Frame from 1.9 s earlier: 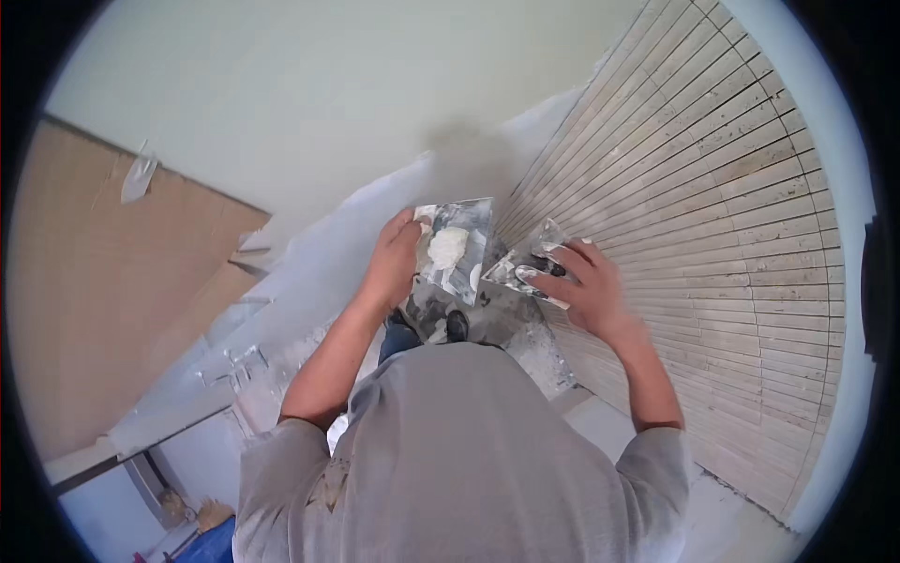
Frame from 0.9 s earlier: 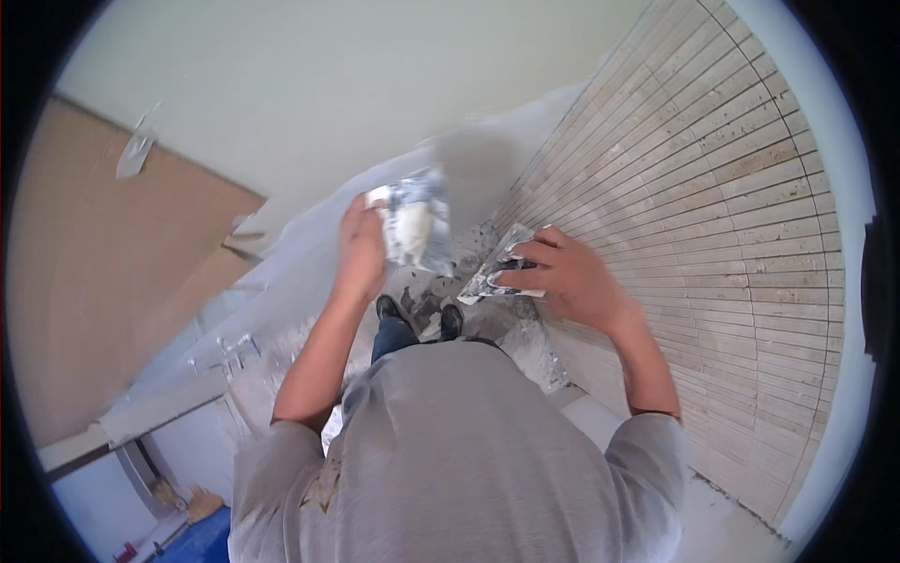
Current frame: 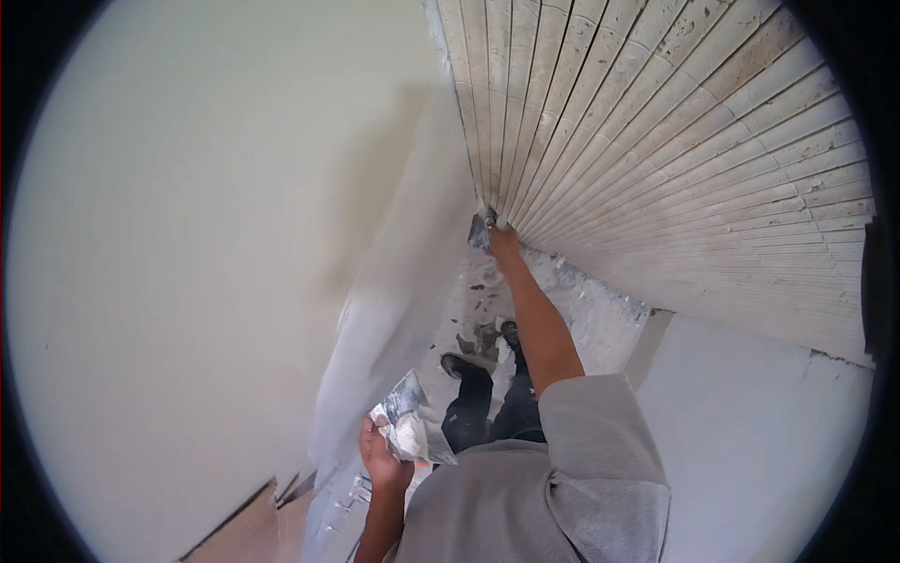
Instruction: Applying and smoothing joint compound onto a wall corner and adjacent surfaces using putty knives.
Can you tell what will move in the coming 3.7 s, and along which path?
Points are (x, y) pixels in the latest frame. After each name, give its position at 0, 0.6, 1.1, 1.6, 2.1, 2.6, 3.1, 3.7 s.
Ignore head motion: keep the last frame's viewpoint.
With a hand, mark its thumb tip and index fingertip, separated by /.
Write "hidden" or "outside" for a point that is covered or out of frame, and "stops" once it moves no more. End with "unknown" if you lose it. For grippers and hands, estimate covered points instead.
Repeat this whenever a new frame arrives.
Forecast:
metal putty knife with a dark grip: (482, 231) (458, 218) (464, 231) (455, 214) (456, 207) (471, 227) (451, 217) (462, 207)
right hand: (487, 222)/(498, 216) (465, 215)/(474, 205) (469, 228)/(477, 219) (456, 213)/(462, 203) (456, 203)/(455, 197) (475, 232)/(483, 222) (452, 214)/(458, 207) (462, 205)/(462, 193)

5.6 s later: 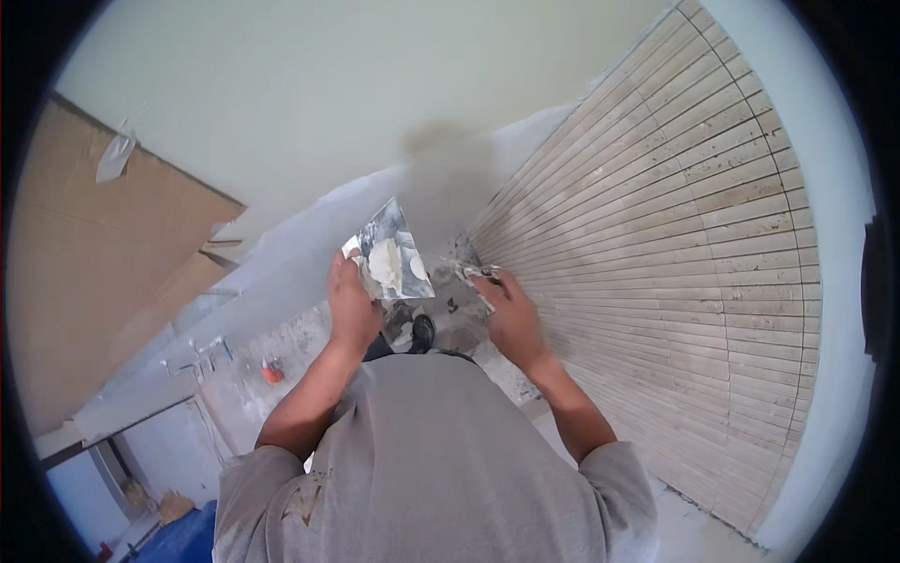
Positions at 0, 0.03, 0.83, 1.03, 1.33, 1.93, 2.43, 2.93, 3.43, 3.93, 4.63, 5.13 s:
wide metal putty knife with a mound of compound: (390, 256) (387, 260) (407, 306) (377, 303) (367, 310) (390, 292) (394, 285) (399, 286) (399, 275) (414, 276) (400, 279) (394, 284)
metal putty knife with a dark grip: (475, 274) (473, 275) (469, 298) (485, 290) (520, 270) (450, 268) (437, 285) (443, 295) (432, 305) (422, 296) (420, 305) (411, 303)
left hand: (372, 273)/(367, 248) (374, 273)/(365, 245) (375, 288)/(388, 277) (343, 290)/(350, 276) (336, 301)/(344, 287) (361, 273)/(375, 268) (365, 268)/(364, 257) (365, 269)/(373, 265) (373, 257)/(375, 260) (392, 260)/(399, 249) (375, 259)/(389, 251) (371, 264)/(387, 260)
right hand: (489, 308)/(474, 280) (492, 309)/(476, 280) (477, 290)/(471, 290) (492, 292)/(488, 290) (547, 254)/(516, 254) (477, 308)/(454, 294) (455, 318)/(436, 301) (453, 323)/(439, 301) (443, 317)/(434, 297) (435, 320)/(421, 300) (432, 328)/(413, 310) (424, 343)/(409, 325)

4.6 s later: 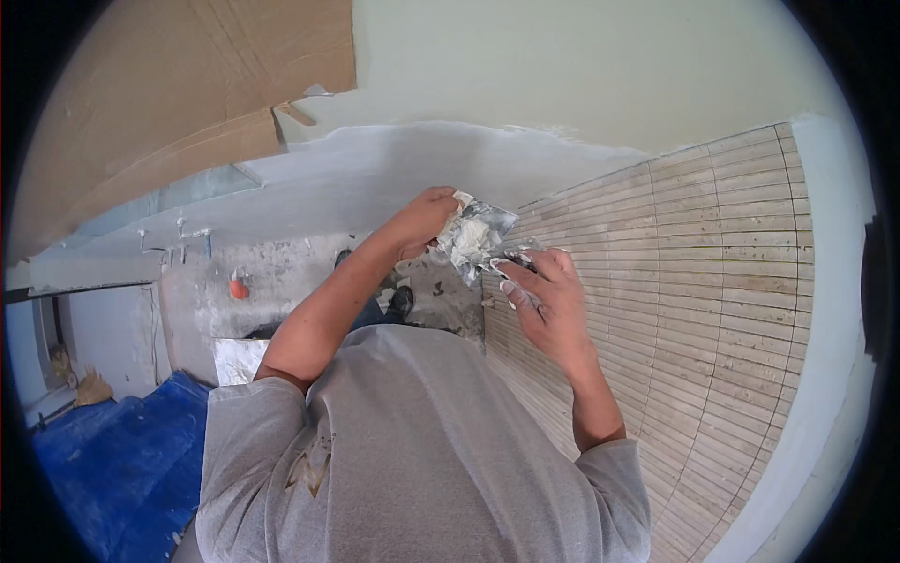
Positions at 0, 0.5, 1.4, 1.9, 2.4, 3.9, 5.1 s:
wide metal putty knife with a mound of compound: (472, 235) (469, 237) (470, 215) (475, 239) (468, 231) (349, 251) (338, 264)
metal putty knife with a dark grip: (512, 263) (504, 258) (523, 254) (539, 250) (532, 252) (506, 256) (502, 221)
left hand: (460, 206)/(473, 206) (457, 209)/(470, 213) (439, 205)/(451, 196) (452, 214)/(469, 205) (439, 208)/(453, 199) (343, 232)/(355, 234) (332, 251)/(339, 246)
right hand: (511, 289)/(505, 265) (500, 300)/(493, 277) (522, 276)/(523, 251) (543, 300)/(528, 280) (542, 296)/(526, 276) (509, 265)/(504, 255) (506, 228)/(504, 223)

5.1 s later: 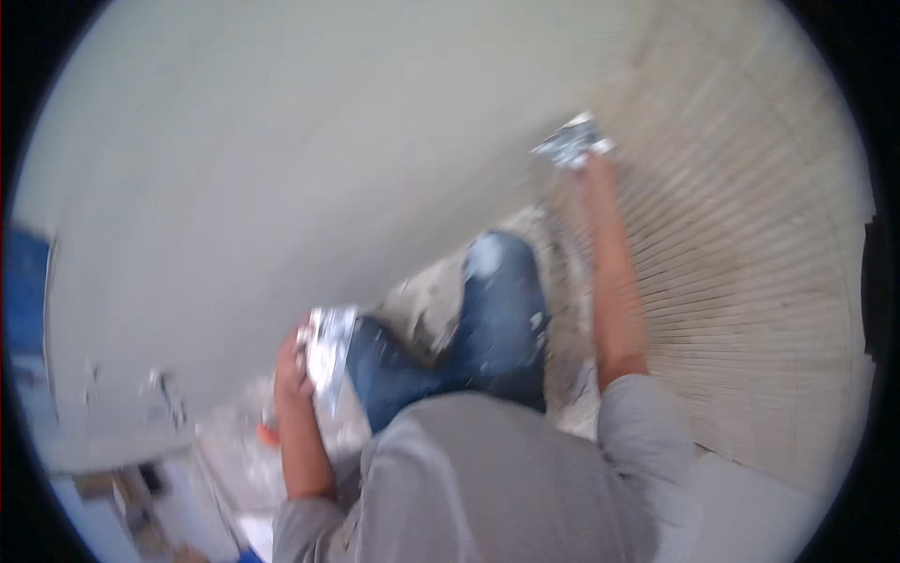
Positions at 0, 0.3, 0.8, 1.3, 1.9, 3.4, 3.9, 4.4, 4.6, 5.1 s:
wide metal putty knife with a mound of compound: (328, 349) (300, 341) (356, 360) (364, 362) (369, 369) (433, 260) (424, 289) (393, 286) (370, 302) (371, 327)
metal putty knife with a dark grip: (574, 142) (590, 143) (581, 146) (581, 146) (582, 141) (485, 280) (461, 288) (440, 288) (502, 247) (617, 124)
left hand: (303, 330)/(317, 316) (272, 328)/(284, 305) (334, 339)/(347, 329) (339, 341)/(352, 334) (343, 345)/(355, 349) (406, 269)/(412, 255) (381, 277)/(399, 270) (354, 284)/(370, 273) (337, 308)/(345, 291) (340, 326)/(349, 309)
right hand: (585, 148)/(577, 145) (598, 149)/(594, 144) (589, 145)/(585, 143) (589, 146)/(585, 139) (588, 136)/(582, 130) (503, 309)/(466, 288) (498, 307)/(466, 312) (487, 312)/(453, 318) (539, 255)/(512, 244) (613, 142)/(619, 131)

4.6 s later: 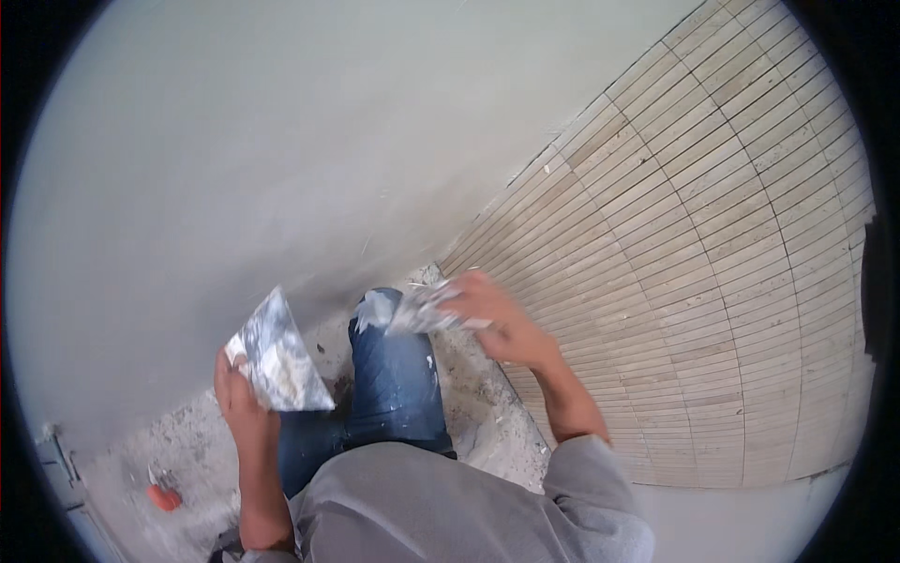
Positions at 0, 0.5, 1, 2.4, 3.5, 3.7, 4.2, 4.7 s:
wide metal putty knife with a mound of compound: (278, 360) (276, 387) stops
metal putty knife with a dark grip: (429, 308) (532, 188) (533, 174) (529, 166) (525, 174) (525, 172) (520, 191) (526, 169)
left hand: (243, 366)/(250, 346) (243, 385)/(251, 366) (239, 388)/(247, 369) (236, 387)/(250, 374) (245, 384)/(253, 369) (245, 387)/(254, 371) (241, 384)/(247, 362) (241, 383)/(251, 364)
right hand: (465, 317)/(441, 306) (527, 205)/(533, 195) (523, 190)/(537, 176) (507, 183)/(535, 169) (511, 191)/(538, 177) (506, 190)/(531, 175) (508, 206)/(532, 187) (510, 184)/(533, 170)

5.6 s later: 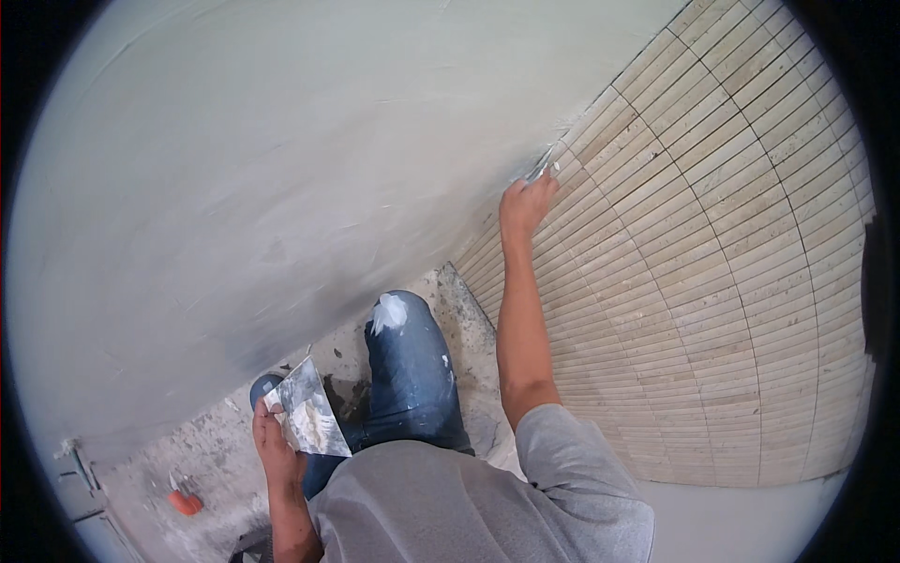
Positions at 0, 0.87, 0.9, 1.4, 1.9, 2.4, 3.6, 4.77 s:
metal putty knife with a dark grip: (539, 169) (532, 174) (533, 174) (536, 162) (513, 204) (501, 206) (602, 92) (350, 365)
right hand: (526, 182)/(548, 167) (522, 191)/(547, 169) (522, 188)/(547, 166) (516, 178)/(538, 164) (504, 219)/(519, 198) (518, 201)/(506, 194) (632, 88)/(610, 85) (389, 395)/(347, 389)

